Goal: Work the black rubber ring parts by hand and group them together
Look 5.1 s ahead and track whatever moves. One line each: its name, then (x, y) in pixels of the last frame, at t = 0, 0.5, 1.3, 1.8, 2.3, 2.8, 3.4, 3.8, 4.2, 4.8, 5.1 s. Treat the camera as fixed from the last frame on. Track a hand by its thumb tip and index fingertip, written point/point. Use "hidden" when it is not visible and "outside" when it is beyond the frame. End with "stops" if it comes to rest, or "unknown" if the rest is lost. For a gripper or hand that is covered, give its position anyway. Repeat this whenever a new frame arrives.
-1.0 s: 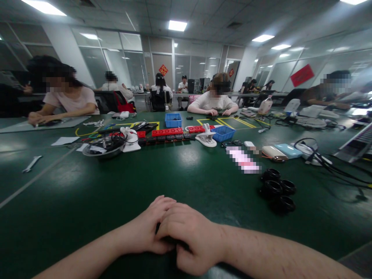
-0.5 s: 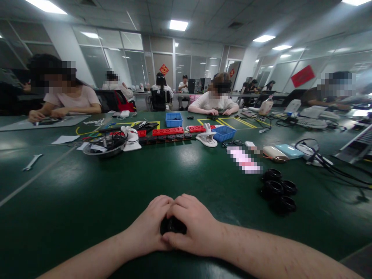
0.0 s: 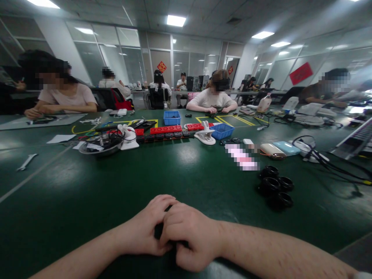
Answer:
black rubber ring part: (167, 233) (174, 225) (172, 220) (170, 220) (170, 227) (170, 218) (171, 222) (169, 220) (168, 226) (170, 224) (170, 228)
left hand: (166, 245)/(186, 212) (183, 257)/(177, 212) (168, 253)/(179, 196) (164, 233)/(178, 207) (166, 259)/(178, 196) (167, 231)/(173, 213) (166, 248)/(178, 202) (165, 229)/(176, 211) (167, 241)/(181, 204) (168, 234)/(179, 214) (165, 240)/(182, 202)
right hand: (176, 249)/(165, 253) (161, 237)/(174, 215) (163, 240)/(163, 210) (167, 233)/(160, 216) (159, 254)/(156, 209) (166, 230)/(165, 212) (165, 237)/(165, 214) (173, 229)/(163, 220) (178, 237)/(163, 233) (169, 236)/(162, 221) (174, 237)/(158, 227)

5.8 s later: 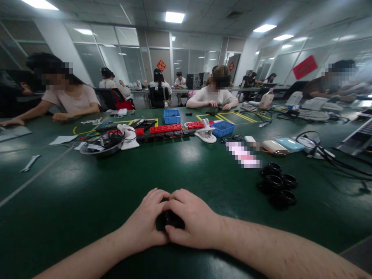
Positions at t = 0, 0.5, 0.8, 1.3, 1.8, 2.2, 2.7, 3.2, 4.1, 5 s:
left hand: (167, 230)/(177, 213) (172, 244)/(179, 201) (172, 230)/(173, 210) (163, 231)/(181, 216) (175, 237)/(174, 210) (164, 235)/(176, 218) (171, 238)/(179, 207) (168, 229)/(178, 214) (171, 231)/(175, 211) (178, 249)/(175, 193)
right hand: (168, 230)/(163, 214) (164, 238)/(160, 213) (163, 235)/(166, 210) (175, 236)/(158, 230) (159, 242)/(167, 212) (170, 235)/(161, 223) (164, 239)/(158, 218) (172, 229)/(163, 227) (164, 231)/(166, 213) (159, 237)/(163, 205)

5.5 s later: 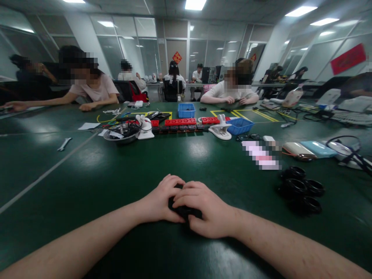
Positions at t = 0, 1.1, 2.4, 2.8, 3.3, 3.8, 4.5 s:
right hand: (189, 219)/(174, 213) (187, 216)/(179, 209) (192, 221)/(182, 220) (183, 220)/(176, 211) (183, 215)/(179, 212) (191, 226)/(177, 223) (189, 221)/(180, 218)

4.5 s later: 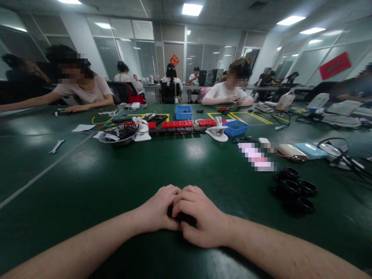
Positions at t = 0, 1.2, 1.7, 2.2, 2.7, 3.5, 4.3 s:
left hand: (181, 225)/(185, 208) (183, 229)/(187, 215) (183, 239)/(192, 202) (179, 221)/(181, 208) (183, 230)/(189, 205) (176, 220)/(184, 207) (178, 220)/(181, 208)
right hand: (186, 225)/(176, 222) (186, 228)/(178, 234) (177, 231)/(171, 214) (182, 221)/(175, 213) (180, 226)/(172, 217) (185, 222)/(174, 228) (178, 219)/(176, 207)

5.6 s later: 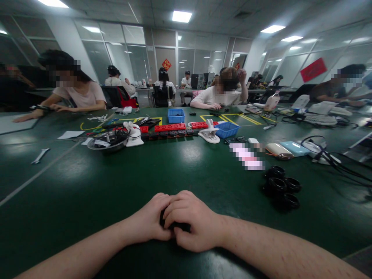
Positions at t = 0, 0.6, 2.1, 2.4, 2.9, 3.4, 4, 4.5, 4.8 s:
black rubber ring part: (174, 223) (175, 222) (173, 218) (174, 217) (171, 220) (177, 215) (173, 221) (177, 217) (177, 217)
left hand: (168, 231)/(180, 213) (175, 241)/(186, 211) (184, 247)/(174, 210) (182, 240)/(174, 214) (174, 232)/(177, 217) (184, 237)/(178, 208) (178, 230)/(173, 223) (184, 245)/(181, 196) (178, 230)/(174, 215)
right hand: (177, 231)/(169, 236) (169, 240)/(159, 220) (169, 216)/(172, 203) (166, 223)/(171, 196) (180, 229)/(164, 228) (168, 225)/(172, 207) (180, 229)/(165, 236) (170, 219)/(166, 199) (174, 221)/(170, 214)

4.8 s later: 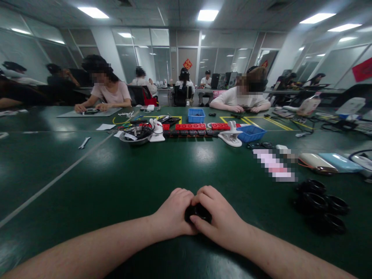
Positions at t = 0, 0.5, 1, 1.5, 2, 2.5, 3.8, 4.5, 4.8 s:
black rubber ring part: (198, 214) (197, 219) (197, 216) (198, 219) (198, 218) (200, 221) (197, 215) (198, 224) (198, 218)
left hand: (198, 227)/(195, 212) (195, 231)/(203, 213) (201, 227)/(196, 213) (197, 238)/(205, 213) (194, 226)/(194, 217) (201, 240)/(204, 214) (203, 232)/(197, 212) (196, 238)/(208, 215) (203, 237)/(203, 208)
right hand: (197, 217)/(193, 210) (201, 226)/(187, 217) (192, 220)/(194, 211) (203, 224)/(192, 221) (197, 220)/(194, 217) (197, 226)/(193, 218) (190, 224)/(194, 209) (199, 233)/(187, 221) (189, 231)/(191, 209)

